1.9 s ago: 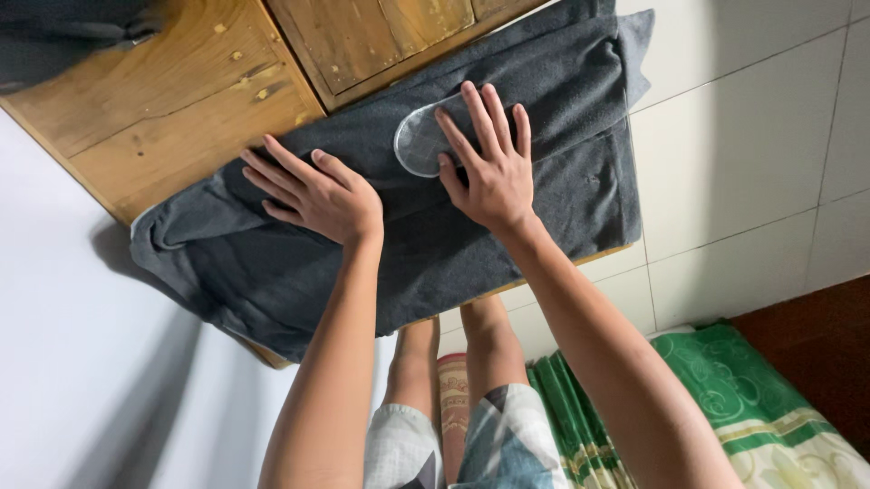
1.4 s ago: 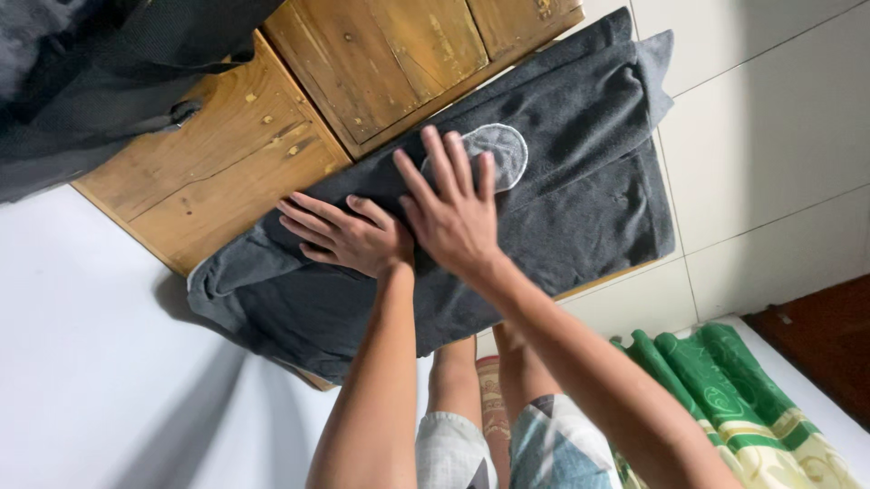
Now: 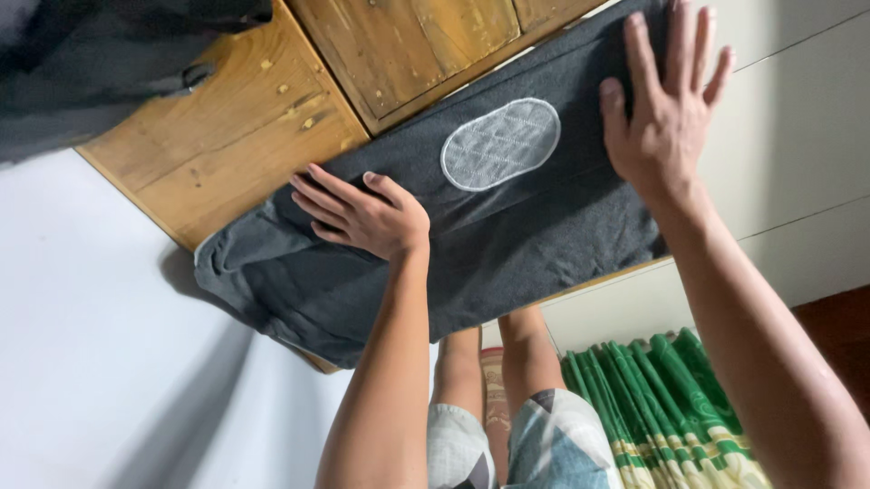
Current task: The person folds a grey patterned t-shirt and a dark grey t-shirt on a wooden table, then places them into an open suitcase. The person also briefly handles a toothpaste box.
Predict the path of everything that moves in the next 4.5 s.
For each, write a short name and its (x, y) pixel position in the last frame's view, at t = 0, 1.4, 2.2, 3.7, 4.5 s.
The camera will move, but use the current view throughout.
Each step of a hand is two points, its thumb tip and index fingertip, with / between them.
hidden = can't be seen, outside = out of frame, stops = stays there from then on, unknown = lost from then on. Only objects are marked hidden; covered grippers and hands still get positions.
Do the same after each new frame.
dark grey long-sleeve shirt with elbow patches: (455, 204) (434, 218) (425, 247) (433, 254) (412, 216)
left hand: (367, 174)/(305, 165) (214, 255)/(212, 255) (363, 235)/(313, 208) (326, 391)/(326, 404) (306, 321)/(315, 306)
right hand: (605, 87)/(631, 28) (382, 287)/(383, 299) unknown

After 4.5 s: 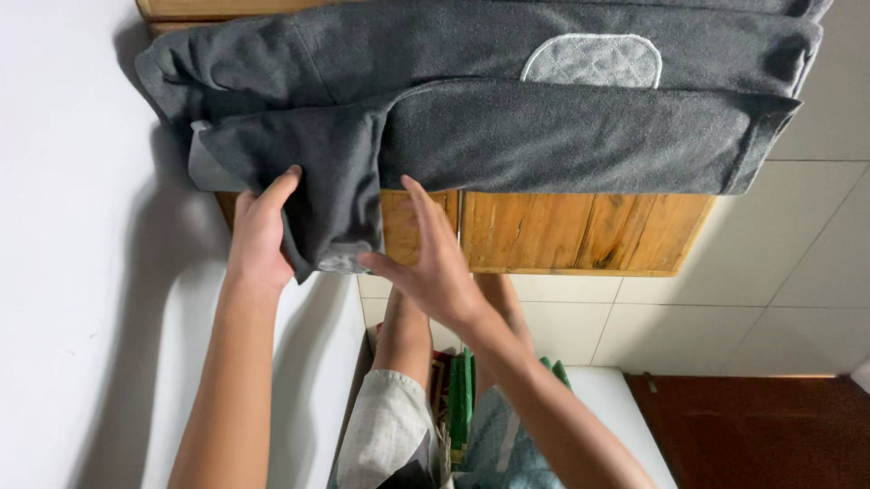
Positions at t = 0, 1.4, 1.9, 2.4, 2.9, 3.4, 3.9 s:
dark grey long-sleeve shirt with elbow patches: (469, 109) (482, 100) (485, 104) (516, 86) (516, 86) (541, 83) (524, 88)
left hand: (290, 170)/(300, 164) (234, 130)/(268, 105) (262, 159)/(288, 134) (327, 163)/(262, 145) (320, 128)/(266, 79) (214, 54)/outside (247, 16)/(231, 5)
right hand: (371, 263)/(408, 187) (778, 195)/(773, 210) (760, 140)/(773, 117) (654, 122)/(704, 70) (651, 125)/(690, 73) (669, 130)/(694, 79) (666, 133)/(691, 82)

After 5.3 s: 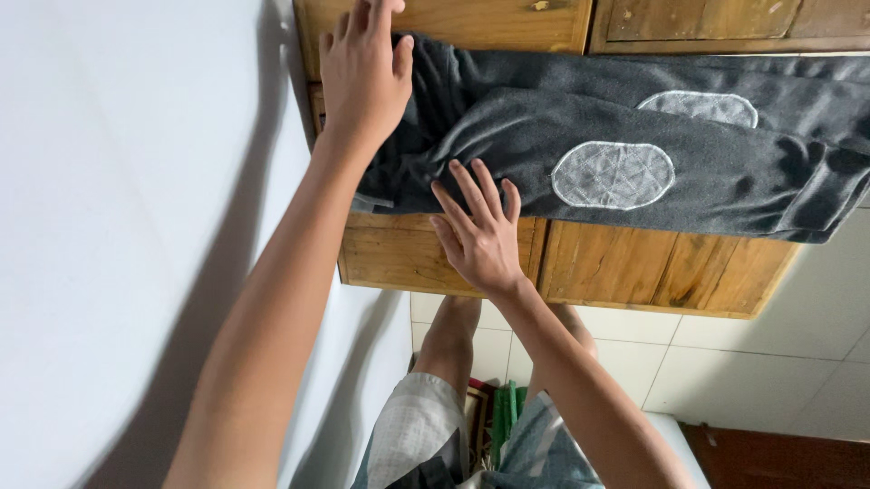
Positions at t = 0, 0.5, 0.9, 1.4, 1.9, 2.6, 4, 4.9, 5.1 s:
dark grey long-sleeve shirt with elbow patches: (598, 140) (577, 147) (577, 147) (577, 147) (579, 145) (592, 151) (654, 153) (621, 196) (582, 190)
left hand: (407, 40)/(399, 20) (391, 118)/(348, 72) (517, 137)/(505, 84) (584, 148)/(582, 93) (780, 139)/(783, 85) (764, 137)/(763, 85) (672, 160)/(665, 168) (528, 150)/(566, 155) (516, 155)/(541, 166)
right hand: (443, 213)/(445, 184) (584, 131)/(610, 86) (600, 133)/(625, 86) (767, 151)/outside outside outside (638, 228)/(678, 186) (642, 321)/(648, 276) (609, 328)/(594, 284)

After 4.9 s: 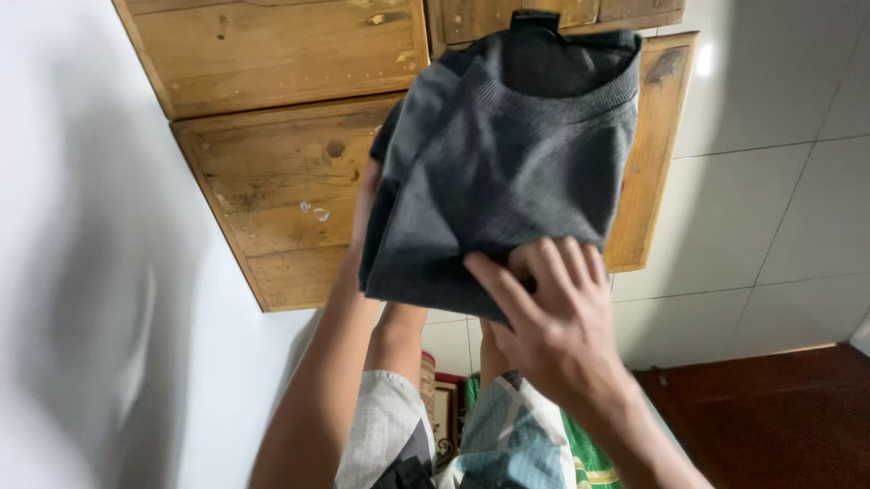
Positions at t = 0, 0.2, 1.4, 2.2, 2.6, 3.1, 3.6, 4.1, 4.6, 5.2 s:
dark grey long-sleeve shirt with elbow patches: (503, 177) (474, 176) (474, 197) (466, 190) (461, 188) (441, 248) (492, 394) outside outside outside
left hand: (385, 153)/(429, 150) (380, 159)/(416, 163) (448, 193)/(418, 179) (430, 169)/(430, 170) (408, 165)/(394, 162) (413, 273)/(407, 271) outside outside unknown
right hand: (497, 294)/(486, 255) (489, 304)/(467, 266) (538, 208)/(530, 200) (529, 212)/(516, 203) (530, 212)/(533, 207) (506, 283)/(501, 263) outside unknown

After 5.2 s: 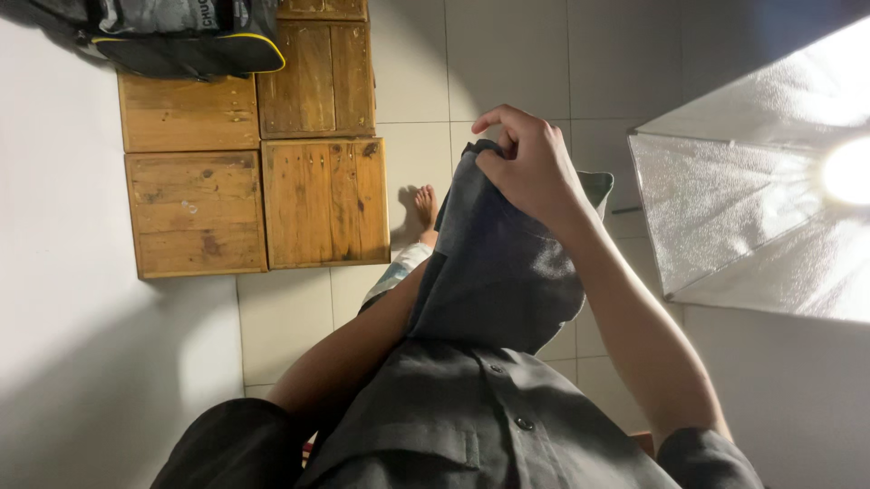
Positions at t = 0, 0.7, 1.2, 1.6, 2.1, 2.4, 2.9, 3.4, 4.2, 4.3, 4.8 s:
dark grey long-sleeve shirt with elbow patches: (503, 258) outside outside outside outside outside outside outside outside outside outside
left hand: (472, 197)/(520, 198) outside outside outside outside outside outside outside outside outside outside
right hand: (489, 156)/(479, 131) outside outside outside outside outside outside outside outside outside outside

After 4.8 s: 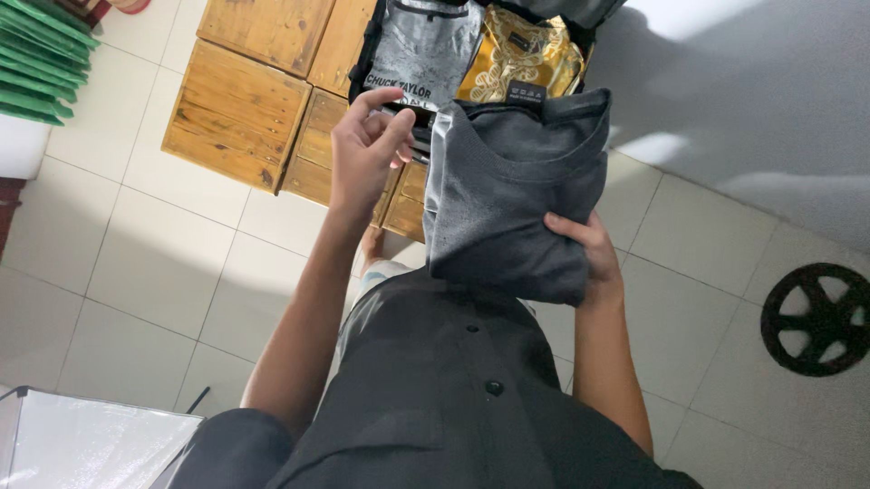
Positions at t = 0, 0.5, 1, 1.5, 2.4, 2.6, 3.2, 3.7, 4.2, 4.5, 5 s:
dark grey long-sleeve shirt with elbow patches: (517, 197) (453, 189) (405, 188) (356, 178) (338, 141) (333, 142) (336, 182) (342, 186) (340, 173) (364, 148) (329, 125)
left hand: (415, 119)/(407, 97) (419, 149)/(459, 149) (415, 139)/(435, 127) (367, 134)/(393, 121) (304, 105)/(336, 93) (304, 104)/(338, 94) (336, 132)/(376, 130) (331, 122)/(375, 122) (333, 109)/(379, 113) (320, 104)/(367, 109) (295, 78)/(345, 82)
right hand: (549, 215)/(544, 186) (502, 175)/(506, 161) (330, 137)/(351, 58) (283, 84)/(261, 34) (241, 179)/(242, 142) (262, 126)/(264, 110) (285, 106)/(257, 90) (287, 96)/(273, 93) (253, 60)/(267, 60) (201, 158)/(193, 110) (269, 63)/(291, 4)

